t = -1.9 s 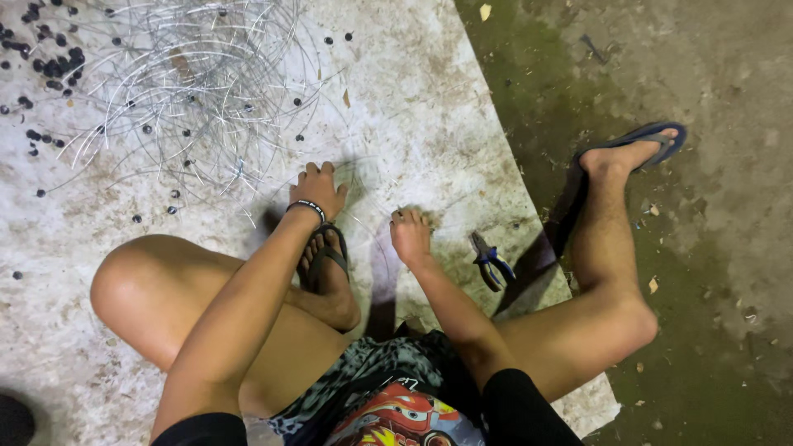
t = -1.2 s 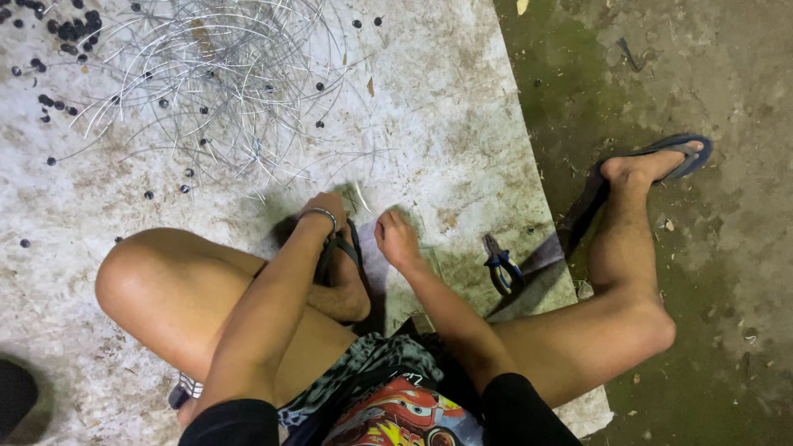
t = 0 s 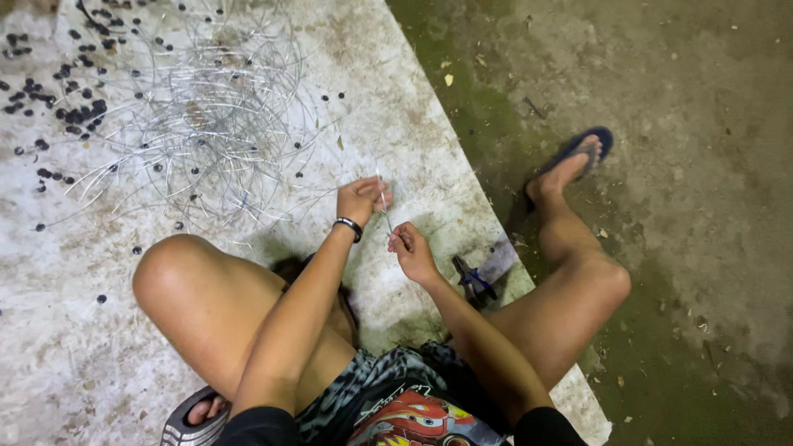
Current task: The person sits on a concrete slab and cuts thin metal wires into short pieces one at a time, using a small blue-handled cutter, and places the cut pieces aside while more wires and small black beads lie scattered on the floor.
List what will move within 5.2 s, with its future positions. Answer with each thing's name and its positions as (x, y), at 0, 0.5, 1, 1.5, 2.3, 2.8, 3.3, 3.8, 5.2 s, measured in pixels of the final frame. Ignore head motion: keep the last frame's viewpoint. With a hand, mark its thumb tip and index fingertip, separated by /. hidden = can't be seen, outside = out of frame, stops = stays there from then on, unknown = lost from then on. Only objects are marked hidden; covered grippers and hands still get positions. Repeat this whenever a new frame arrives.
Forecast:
bundle of thin metal wires: (384, 207) (380, 177) (380, 191) (383, 182) (353, 182) (355, 187) (340, 178) (289, 153) (353, 186)
left hand: (386, 179)/(384, 170) (385, 160)/(386, 154) (383, 185)/(386, 180) (376, 182)/(378, 179) (351, 164)/(346, 161) (349, 166)/(341, 145) (336, 161)/(327, 135) (290, 153)/(278, 133) (341, 162)/(338, 154)
right hand: (387, 229)/(388, 231) (404, 178)/(402, 164) (397, 163)/(391, 143) (390, 174)/(381, 165) (363, 196)/(358, 184) (360, 199)/(354, 191) (359, 183)/(351, 178) (316, 214)/(305, 206) (386, 163)/(379, 158)

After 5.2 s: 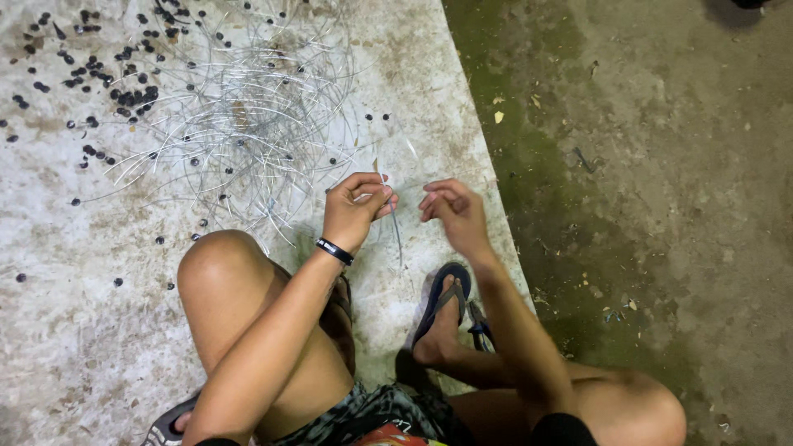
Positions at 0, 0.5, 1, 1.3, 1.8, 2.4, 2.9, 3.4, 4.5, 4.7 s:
bundle of thin metal wires: (393, 216) (396, 210) (387, 203) (398, 211) (400, 213) (422, 247) (423, 235) (416, 225) (383, 208) (373, 200)
left hand: (385, 190)/(383, 179) (384, 187)/(380, 176) (376, 178)/(374, 168) (392, 191)/(393, 183) (396, 195)/(399, 186) (428, 240)/(432, 236) (427, 234)/(429, 231) (420, 222)/(424, 217) (381, 186)/(383, 179) (370, 176)/(373, 169)
right hand: (432, 197)/(425, 191) (416, 220)/(413, 210) (401, 230)/(395, 221) (405, 226)/(399, 215) (401, 224)/(392, 218) (456, 179)/(457, 156) (442, 195)/(444, 173) (428, 204)/(426, 192) (387, 221)/(379, 216) (380, 215)/(371, 209)

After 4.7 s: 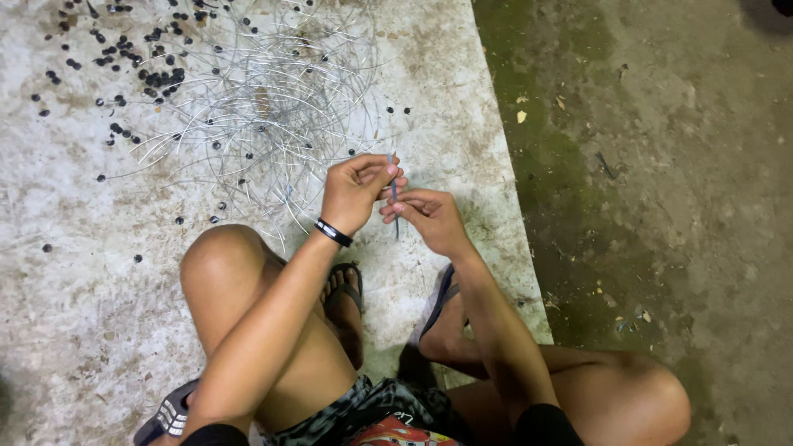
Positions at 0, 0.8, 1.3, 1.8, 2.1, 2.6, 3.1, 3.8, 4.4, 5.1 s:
bundle of thin metal wires: (394, 192) (323, 128) (323, 139) (336, 136) (347, 137) (350, 141) (352, 143) (376, 150) stops
thin metal wire: hidden (364, 143) (367, 152) (440, 139) (364, 149) (356, 148) (353, 145) hidden hidden hidden
left hand: (393, 168)/(397, 161) (315, 110)/(318, 102) (314, 117)/(316, 110) (327, 110)/(328, 105) (329, 105)/(331, 101) (332, 109)/(332, 105) (338, 114)/(341, 108) (373, 129)/(372, 125) (372, 128)/(367, 106) (369, 127)/(366, 115)
right hand: (399, 208)/(391, 202) (332, 195)/(335, 191) (383, 188)/(378, 191) (456, 155)/(449, 155) (396, 168)/(391, 162) (390, 168)/(385, 161) (381, 172)/(376, 166) (378, 166)/(372, 158) (384, 167)/(375, 160) (386, 167)/(377, 157)

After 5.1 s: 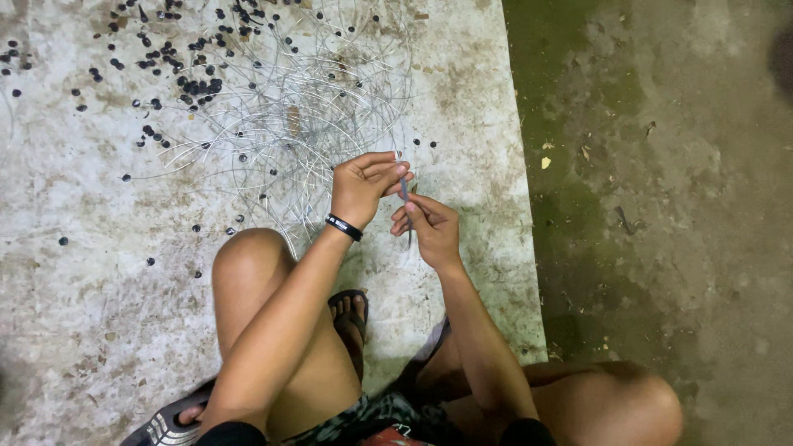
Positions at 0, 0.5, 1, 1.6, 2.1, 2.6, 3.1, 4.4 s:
bundle of thin metal wires: (404, 192) (369, 175) (368, 172) (372, 169) (381, 172) (401, 179) (416, 199) (439, 229)
left hand: (400, 168)/(398, 154) (369, 155)/(369, 149) (367, 153)/(365, 148) (372, 150)/(371, 146) (384, 150)/(383, 148) (405, 151)/(405, 148) (414, 167)/(416, 163) (449, 215)/(450, 214)
right hand: (410, 206)/(402, 195) (412, 173)/(412, 166) (384, 151)/(414, 142) (391, 150)/(393, 148) (434, 161)/(435, 160) (434, 194)/(433, 189) (420, 218)/(420, 209) (475, 192)/(483, 165)

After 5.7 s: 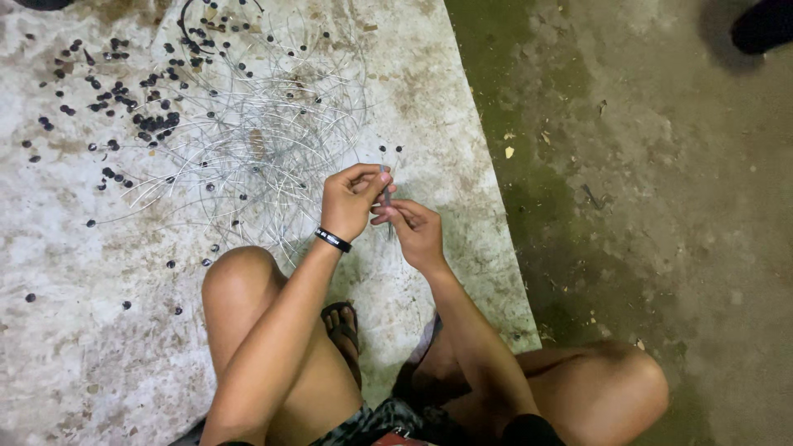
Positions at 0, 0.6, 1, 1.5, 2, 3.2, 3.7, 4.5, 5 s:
bundle of thin metal wires: (387, 198) (376, 186) (369, 182) (373, 181) (375, 182) (358, 177) (339, 164) (333, 167) (345, 179)
few curved metal wires: hidden hidden hidden hidden hidden hidden hidden (362, 175) (447, 232)
left hand: (384, 176)/(388, 172) (374, 166)/(376, 161) (371, 163)/(371, 160) (365, 156)/(368, 151) (368, 151)/(370, 146) (358, 149)/(360, 146) (335, 144)/(337, 139) (328, 137)/(328, 132) (341, 146)/(342, 141)
right hand: (388, 211)/(382, 202) (390, 206)/(397, 202) (396, 200)/(400, 199) (386, 209)/(387, 204) (398, 214)/(398, 209) (382, 186)/(380, 180) (349, 194)/(346, 182) (373, 181)/(372, 183) (458, 237)/(460, 238)

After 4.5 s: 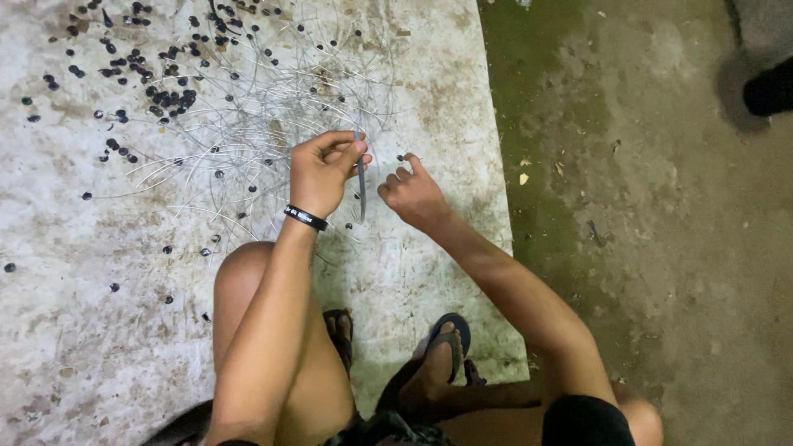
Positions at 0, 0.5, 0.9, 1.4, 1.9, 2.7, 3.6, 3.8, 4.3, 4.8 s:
bundle of thin metal wires: (361, 177) (371, 192) (383, 200) (383, 200) (384, 198) (415, 230) (425, 248) (424, 244) (424, 233) (430, 236)
few curved metal wires: (387, 188) (461, 255) (465, 295) (458, 295) (458, 295) hidden hidden hidden hidden hidden
left hand: (360, 146)/(361, 140) (373, 157)/(374, 152) (389, 172)/(390, 166) (389, 171)/(390, 166) (389, 173)/(391, 168) (428, 210)/(427, 206) (430, 235)/(429, 231) (431, 231)/(430, 229) (427, 223)/(425, 221) (434, 231)/(437, 230)
right hand: (394, 194)/(392, 195) (469, 260)/(470, 262) (460, 299)/(461, 294) (392, 262)/(406, 249) (400, 245)/(403, 244) (453, 234)/(451, 236) (430, 249)/(429, 247) (425, 249)/(433, 238) (422, 249)/(408, 254) (424, 251)/(410, 253)

